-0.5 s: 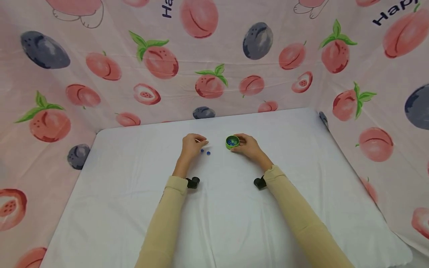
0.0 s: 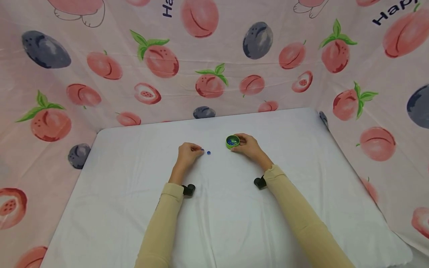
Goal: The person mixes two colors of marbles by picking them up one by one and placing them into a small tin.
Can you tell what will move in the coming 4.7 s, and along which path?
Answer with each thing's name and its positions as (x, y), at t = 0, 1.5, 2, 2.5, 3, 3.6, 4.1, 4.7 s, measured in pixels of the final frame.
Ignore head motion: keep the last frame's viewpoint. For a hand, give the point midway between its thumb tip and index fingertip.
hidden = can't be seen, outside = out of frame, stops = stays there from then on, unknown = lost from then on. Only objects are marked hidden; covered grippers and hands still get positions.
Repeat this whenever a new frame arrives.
blue marble: (202, 150) (214, 137) (225, 137) (229, 142) hidden hidden hidden hidden
left hand: (195, 150) (207, 136) (217, 137) (221, 140) (219, 137) (204, 140) (201, 150) (202, 153)

